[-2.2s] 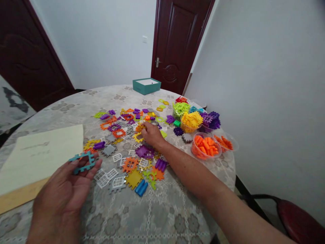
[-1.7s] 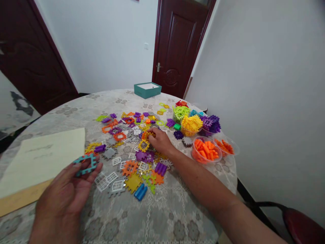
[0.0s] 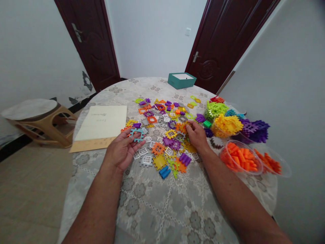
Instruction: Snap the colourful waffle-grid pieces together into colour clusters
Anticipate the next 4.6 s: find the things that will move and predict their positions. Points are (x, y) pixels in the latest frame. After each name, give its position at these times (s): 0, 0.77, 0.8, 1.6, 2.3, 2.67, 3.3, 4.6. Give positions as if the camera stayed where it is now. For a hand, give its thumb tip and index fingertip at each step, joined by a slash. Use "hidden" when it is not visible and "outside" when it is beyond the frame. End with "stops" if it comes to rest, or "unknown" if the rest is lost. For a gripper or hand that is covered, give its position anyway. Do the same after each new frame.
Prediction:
teal square frame piece: (137, 135) (137, 133) (137, 133) (140, 135) (155, 140) (228, 106) hidden hidden
orange waffle piece: (181, 127) (161, 139) (160, 139) (159, 135) stops
left hand: (137, 136)/(134, 129) (137, 136)/(133, 130) (137, 136)/(133, 130) (142, 137)/(139, 131) (154, 143)/(154, 139) (150, 138)/(148, 136) (150, 136)/(146, 136) (155, 141)/(151, 137)
right hand: (187, 125)/(186, 122) (166, 136)/(163, 132) (166, 137)/(162, 133) (176, 131)/(170, 127) (158, 149)/(161, 135) (229, 111)/(235, 102) (240, 103)/(248, 105) (188, 151)/(188, 144)

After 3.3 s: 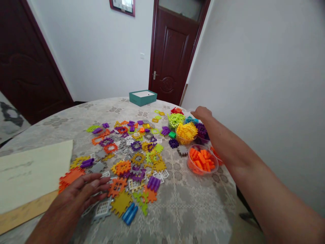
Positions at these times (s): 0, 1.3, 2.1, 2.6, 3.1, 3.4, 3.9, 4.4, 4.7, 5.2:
yellow solid square piece: (158, 165) (158, 165) (152, 162) (130, 183) (110, 184) (101, 190) (71, 198) (94, 198) (100, 195) (101, 194)
left hand: (101, 178)/(101, 177) (109, 182)/(106, 177) (110, 180)/(107, 176) (123, 190)/(123, 177) (104, 184)/(105, 178) (92, 189)/(100, 183) (59, 197)/(68, 193) (83, 196)/(91, 192) (91, 198)/(97, 190) (89, 201)/(97, 187)
right hand: (192, 113)/(198, 113) (158, 174)/(157, 165) (158, 163)/(155, 162) (139, 190)/(136, 187) (162, 162)/(156, 160) (161, 169)/(156, 169) (151, 183)/(150, 181) (116, 187)/(113, 184) (109, 195)/(112, 186) (109, 194)/(114, 184)

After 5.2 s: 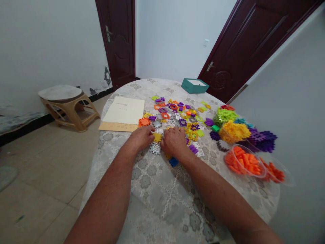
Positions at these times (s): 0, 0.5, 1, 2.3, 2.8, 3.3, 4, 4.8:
grey solid square piece: (157, 124) (157, 124) (147, 123) (148, 127) (132, 118) (139, 121) (162, 129) (165, 133)
grey lattice square piece: hidden hidden (158, 124) (151, 123) hidden hidden hidden hidden
dark grey gear ring: hidden hidden hidden hidden (147, 127) (153, 131) (171, 129) (175, 131)
left hand: (152, 137)/(156, 132) (159, 133)/(158, 132) (148, 119)/(148, 117) (147, 123)/(149, 119) (131, 119)/(128, 110) (138, 120)/(136, 113) (166, 132)/(169, 123) (166, 134)/(167, 125)
right hand: (163, 140)/(165, 137) (171, 129)/(172, 132) (168, 125)/(166, 123) (155, 131)/(147, 122) (150, 130)/(149, 129) (156, 132)/(156, 131) (170, 136)/(172, 136) (174, 136)/(175, 123)

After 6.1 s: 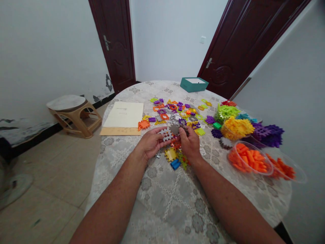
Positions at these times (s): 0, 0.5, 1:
grey solid square piece: (174, 128) (169, 134) (168, 135)
right hand: (181, 129)/(179, 129) (176, 130)/(176, 133) (174, 132)/(176, 133)

